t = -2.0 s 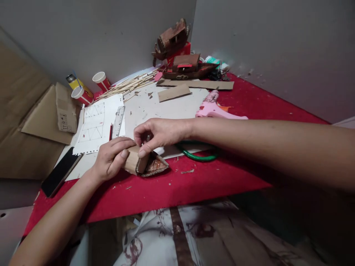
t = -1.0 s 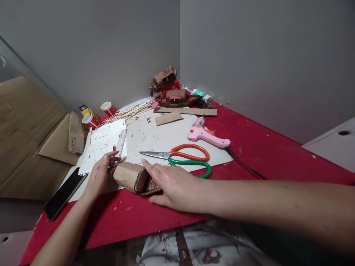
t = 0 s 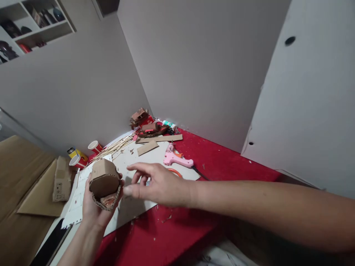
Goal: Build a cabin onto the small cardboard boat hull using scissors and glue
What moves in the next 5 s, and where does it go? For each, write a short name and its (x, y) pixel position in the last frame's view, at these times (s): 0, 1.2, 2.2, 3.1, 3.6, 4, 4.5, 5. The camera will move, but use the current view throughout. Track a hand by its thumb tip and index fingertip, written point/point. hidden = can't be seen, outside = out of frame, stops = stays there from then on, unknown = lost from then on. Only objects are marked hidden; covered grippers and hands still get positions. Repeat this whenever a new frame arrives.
small cardboard boat with plain arched cabin: (105, 183) (139, 158) (149, 160) (152, 164) stops
left hand: (97, 176)/(110, 166) (129, 144)/(145, 146) (139, 151)/(150, 151) (146, 147)/(153, 144) (150, 150)/(151, 142) (152, 151)/(151, 144) (145, 147)/(156, 148) (148, 149)/(160, 153)
right hand: (124, 196)/(124, 173) (159, 134)/(159, 140) (154, 156)/(145, 136) (161, 167)/(142, 143) (161, 165)/(143, 140) (161, 166)/(145, 138) (168, 160)/(154, 125) (164, 166)/(148, 130)

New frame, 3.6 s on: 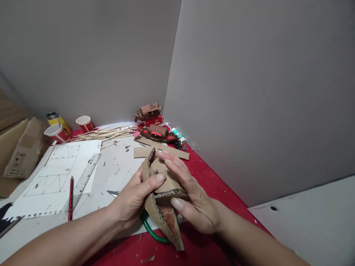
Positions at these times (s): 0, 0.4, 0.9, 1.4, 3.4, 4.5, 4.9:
small cardboard boat with plain arched cabin: (162, 192) (162, 194) (161, 186) (161, 190) (130, 156) (30, 143) (15, 143)
scissors with orange and green handles: (143, 212) (143, 212) (143, 212) (143, 212) (143, 212) (145, 201) (146, 197)
left hand: (165, 172)/(161, 154) (167, 175)/(160, 156) (159, 167)/(167, 166) (158, 167)/(166, 172) (109, 130)/(150, 141) outside/(72, 99) outside/(56, 97)
right hand: (171, 200)/(166, 163) (172, 202)/(173, 163) (193, 210)/(195, 149) (182, 211)/(179, 149) unknown

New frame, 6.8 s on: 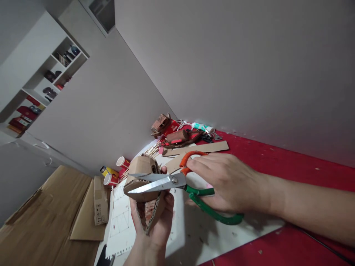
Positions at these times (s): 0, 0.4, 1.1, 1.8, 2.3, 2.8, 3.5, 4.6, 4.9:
small cardboard boat with plain arched cabin: (145, 188) (146, 187) (144, 187) (148, 187) (148, 187) (149, 192) (151, 200) (155, 232) (156, 232)
scissors with orange and green handles: (184, 181) (185, 182) (186, 176) (187, 177) (188, 175) (190, 173) (187, 185) (174, 212) (174, 210)
left hand: (144, 182)/(145, 162) (145, 180)/(150, 162) (141, 180)/(145, 164) (139, 182)/(153, 167) (136, 179)/(149, 168) unknown
right hand: (186, 192)/(189, 177) (186, 189)/(195, 180) (190, 178)/(194, 171) (192, 179)/(193, 169) (194, 175)/(196, 168) (192, 179)/(191, 164) (197, 184)/(195, 172) (186, 208)/(188, 194) (185, 210)/(191, 192)

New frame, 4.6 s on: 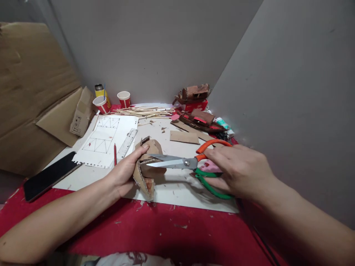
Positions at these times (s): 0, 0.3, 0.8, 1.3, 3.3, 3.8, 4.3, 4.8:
small cardboard boat with plain arched cabin: (149, 166) (148, 166) (146, 166) (146, 166) (132, 147) (134, 149) (152, 173) (153, 174)
scissors with orange and green handles: (195, 164) (195, 163) (193, 162) (194, 164) (192, 162) (164, 174) (173, 195) (173, 195)
left hand: (150, 148)/(156, 152) (149, 148)/(156, 152) (146, 148)/(153, 153) (145, 148)/(152, 152) (127, 131)/(140, 138) (129, 135)/(150, 143) (146, 150)/(168, 161) (147, 153)/(168, 157)
right hand: (202, 166)/(203, 158) (200, 167)/(206, 158) (200, 168)/(207, 156) (201, 169)/(209, 161) (199, 167)/(203, 167) (175, 182)/(174, 177) (166, 186)/(166, 130) (162, 180)/(156, 142)

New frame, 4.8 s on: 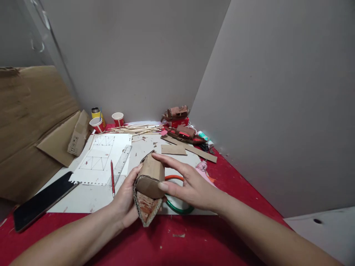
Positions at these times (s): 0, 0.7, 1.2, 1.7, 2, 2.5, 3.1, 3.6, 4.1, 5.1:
small cardboard boat with plain arched cabin: (150, 184) (150, 182) (152, 185) (152, 186) (152, 185) (152, 185) (158, 182) stops
left hand: (143, 166)/(161, 168) (143, 163)/(161, 165) (150, 168)/(158, 160) (151, 170)/(158, 162) (153, 171)/(160, 164) (154, 172)/(158, 163) (151, 167)/(161, 162) (153, 175)/(158, 164) stops
right hand: (158, 186)/(150, 156) (161, 184)/(154, 155) (159, 189)/(154, 158) (158, 189)/(153, 157) (157, 190)/(153, 157) (156, 188)/(153, 158) (164, 185)/(160, 152) (156, 194)/(159, 150) (156, 191)/(159, 150) (154, 190)/(154, 147)

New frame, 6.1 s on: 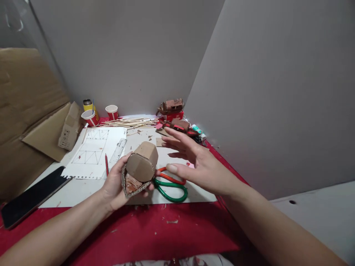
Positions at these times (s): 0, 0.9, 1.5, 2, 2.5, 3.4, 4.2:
small cardboard boat with plain arched cabin: (140, 168) (142, 169) (143, 169) (155, 146) (139, 168) (120, 178) (111, 183)
left hand: (136, 154)/(149, 164) (134, 159)/(149, 165) (137, 158)/(146, 169) (147, 163)/(129, 133) (132, 155)/(137, 157) (112, 159)/(123, 160) (104, 161)/(126, 157)
right hand: (163, 168)/(162, 129) (156, 183)/(155, 134) (154, 178)/(149, 138) (167, 146)/(163, 135) (170, 170)/(164, 151) (178, 185)/(171, 184) unknown

